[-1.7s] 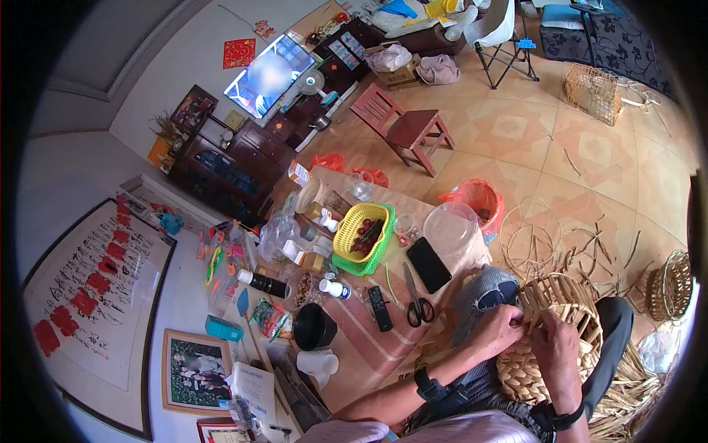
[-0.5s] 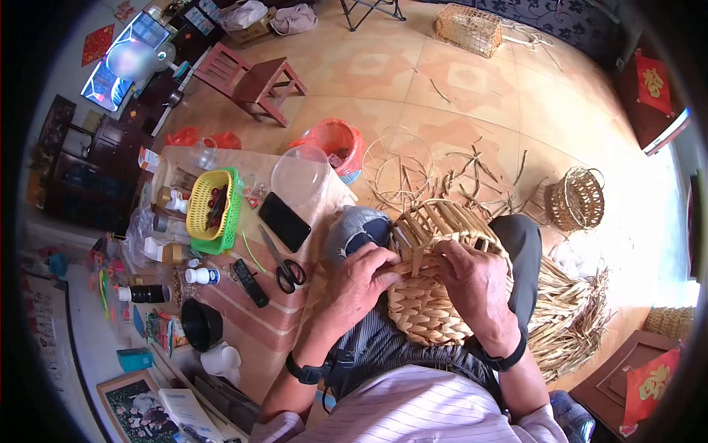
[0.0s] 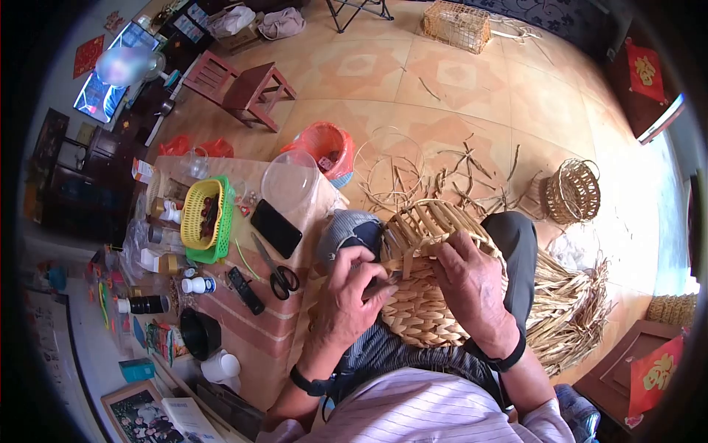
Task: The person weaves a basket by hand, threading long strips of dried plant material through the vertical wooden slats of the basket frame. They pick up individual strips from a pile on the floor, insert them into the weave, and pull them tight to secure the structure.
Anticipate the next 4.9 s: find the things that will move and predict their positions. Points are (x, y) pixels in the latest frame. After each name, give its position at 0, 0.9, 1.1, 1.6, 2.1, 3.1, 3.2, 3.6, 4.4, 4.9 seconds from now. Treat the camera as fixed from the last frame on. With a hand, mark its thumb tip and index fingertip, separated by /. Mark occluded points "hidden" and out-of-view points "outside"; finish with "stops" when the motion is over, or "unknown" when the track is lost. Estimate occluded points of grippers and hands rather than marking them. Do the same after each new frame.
partly woven straw basket: (440, 275) (442, 276) (442, 276) (440, 273) (438, 273) (428, 269) (427, 270) (417, 272) (424, 273) (435, 271)
left hand: (391, 287)/(380, 274) (387, 278)/(381, 270) (384, 272)/(383, 259) (382, 282)/(379, 272) (395, 289)/(393, 282) (377, 274)/(377, 267) (378, 280)/(379, 269) (381, 292)/(393, 273) (381, 282)/(385, 274) (381, 272)/(385, 268)
right hand: (440, 271)/(435, 252) (437, 292)/(431, 270) (433, 289)/(428, 269) (431, 287)/(427, 268) (433, 284)/(422, 265) (435, 273)/(429, 260) (431, 267)/(423, 256) (411, 265)/(400, 254) (411, 268)/(395, 265) (403, 270)/(403, 261)

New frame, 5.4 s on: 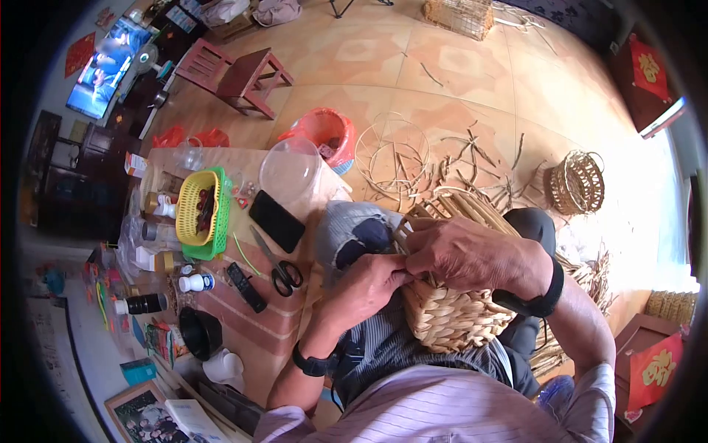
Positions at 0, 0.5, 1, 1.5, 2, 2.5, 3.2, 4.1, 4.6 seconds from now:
long dried plant strip: hidden hidden hidden hidden hidden (356, 260) (381, 230) (379, 233) (377, 234)
left hand: (410, 270)/(416, 268) (406, 261)/(402, 254) (399, 267)/(399, 256) (408, 264)/(411, 253) (412, 268)/(414, 250) (413, 289)/(404, 251) (389, 267)/(385, 244) (424, 279)/(405, 260) (420, 288)/(422, 284)
right hand: (429, 280)/(417, 272) (429, 272)/(421, 264) (433, 278)/(422, 274) (435, 270)/(422, 268) (430, 278)/(429, 270) (416, 275)/(412, 270) (428, 272)/(409, 259) (458, 296)/(439, 263) (453, 303)/(441, 277)

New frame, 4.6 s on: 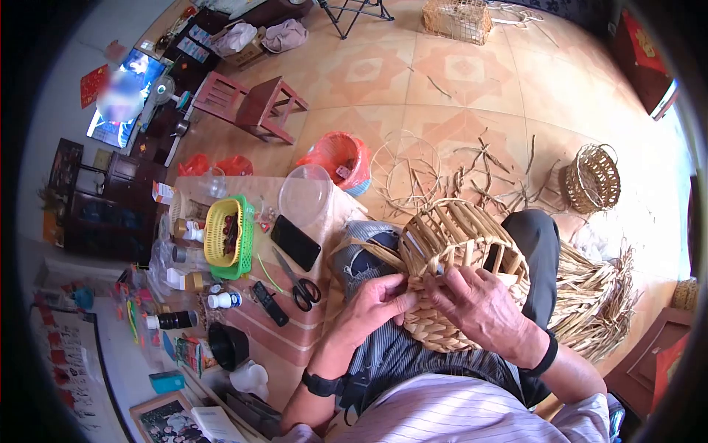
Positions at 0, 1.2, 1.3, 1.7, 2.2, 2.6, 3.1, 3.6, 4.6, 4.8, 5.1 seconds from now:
partly woven straw basket: (461, 274) (463, 272) (463, 272) (462, 272) (462, 273) (454, 272) (448, 273) (443, 280) (447, 275) stops
long dried plant strip: (376, 250) (374, 265) (374, 265) (374, 263) (365, 267) (356, 267) (349, 268) (339, 270) stops
left hand: (417, 298)/(422, 294) (407, 280)/(414, 281) (407, 282)/(415, 282) (407, 280)/(412, 277) (411, 295)/(417, 286) (411, 294)/(418, 282) (402, 291)/(407, 285) (411, 281)/(400, 245) (409, 291)/(411, 253) stops
right hand: (448, 312)/(435, 287) (445, 315)/(437, 294) (444, 318)/(437, 298) (454, 317)/(452, 296) (437, 297)/(434, 277) (425, 291)/(427, 291) (422, 289)/(418, 285) (425, 286)/(420, 280) (427, 295)/(417, 277) stops

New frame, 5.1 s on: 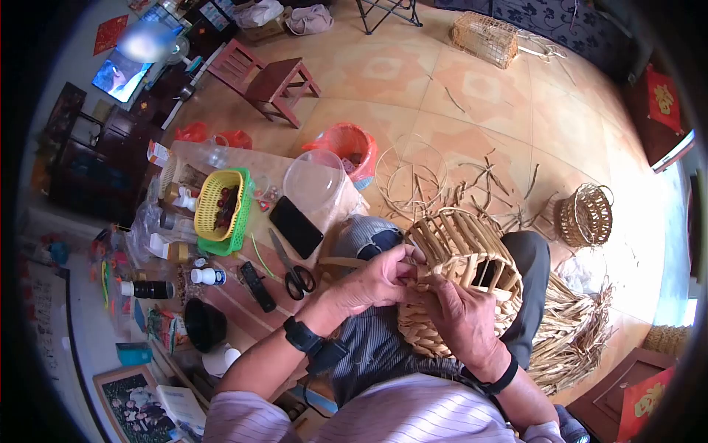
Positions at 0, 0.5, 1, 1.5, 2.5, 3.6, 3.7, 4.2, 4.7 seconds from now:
partly woven straw basket: (458, 282) (451, 284) (443, 288) (447, 290) (441, 284) (438, 280) (437, 279) (444, 279) (458, 284)
long dried plant strip: (347, 262) (341, 264) (342, 266) (347, 266) (350, 266) (365, 271) (366, 269) (426, 294) (400, 293)
left hand: (417, 297)/(424, 260) (423, 291)/(415, 259) (425, 299)/(421, 267) (431, 299)/(426, 276) (423, 303)/(422, 281) (372, 289)/(368, 276) (372, 291)/(367, 278) (405, 295)/(401, 266) (415, 292)/(412, 280)
right hand: (433, 300)/(433, 282) (416, 291)/(432, 278) (430, 297)/(436, 291) (436, 296)/(441, 292) (424, 315)/(425, 308) (434, 311)/(444, 304) (455, 308)/(456, 303) (450, 320)/(450, 309) (425, 303)/(431, 274)

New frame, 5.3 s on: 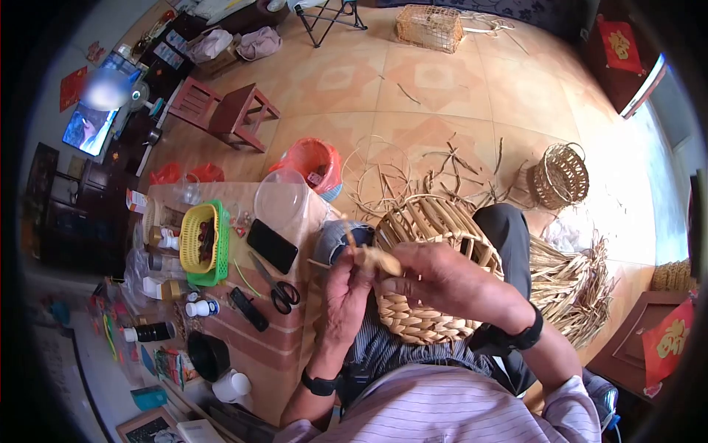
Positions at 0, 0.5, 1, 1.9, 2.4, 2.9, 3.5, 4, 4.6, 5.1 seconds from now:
partly woven straw basket: (436, 269) (431, 270) (416, 277) (413, 269) (414, 267) (419, 265) stops
long dried plant strip: (378, 260) (483, 257) (499, 227) (492, 265) (504, 260) (509, 270) (488, 281) (392, 183) (329, 208) (337, 206)
left hand: (372, 263)/(376, 260) (397, 271)/(396, 266) (404, 268)/(401, 258) (365, 265)/(364, 255) (393, 279)/(382, 266) (391, 280)/(387, 272) (388, 281)/(380, 258) (378, 278)/(377, 253) (378, 263)/(380, 249) (374, 259)/(379, 245)
right hand: (388, 292)/(395, 277) (510, 244)/(540, 225) (573, 213)/(582, 186) (400, 283)/(401, 273) (409, 279)/(411, 270) (418, 272)/(418, 265) (418, 277)/(421, 267) (371, 255)/(378, 245) (353, 255)/(360, 244) (343, 235)/(353, 226)

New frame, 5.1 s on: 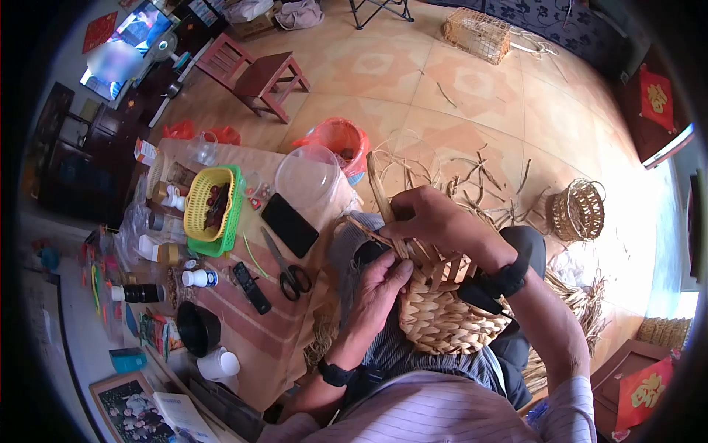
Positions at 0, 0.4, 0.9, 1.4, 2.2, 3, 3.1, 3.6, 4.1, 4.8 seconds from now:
partly woven straw basket: (455, 281) (455, 280) (444, 291) (448, 287) (454, 283) (456, 285) (457, 286) (461, 285) (452, 285) (449, 284)
long dried plant strip: (381, 199) (385, 200) (393, 218) (460, 229) (352, 174) (373, 176) (385, 175) (429, 190) (413, 217) (419, 219)
left hand: (410, 263)/(415, 248) (405, 254)/(414, 255) (370, 241)/(377, 268) (374, 236)/(372, 270) (393, 258)/(399, 241) (407, 258)/(407, 256) (410, 258)/(408, 255) (416, 261)/(406, 251) (419, 269)/(418, 262) (422, 271)/(418, 268)
right hand: (385, 233)/(394, 224) (385, 204)/(391, 190) (411, 198)/(407, 189) (566, 246)/(567, 246) (413, 252)/(412, 243) (423, 262)/(427, 257) (423, 261)/(428, 256) (437, 302)/(441, 298) (436, 296)/(440, 288) (435, 292)/(441, 286)

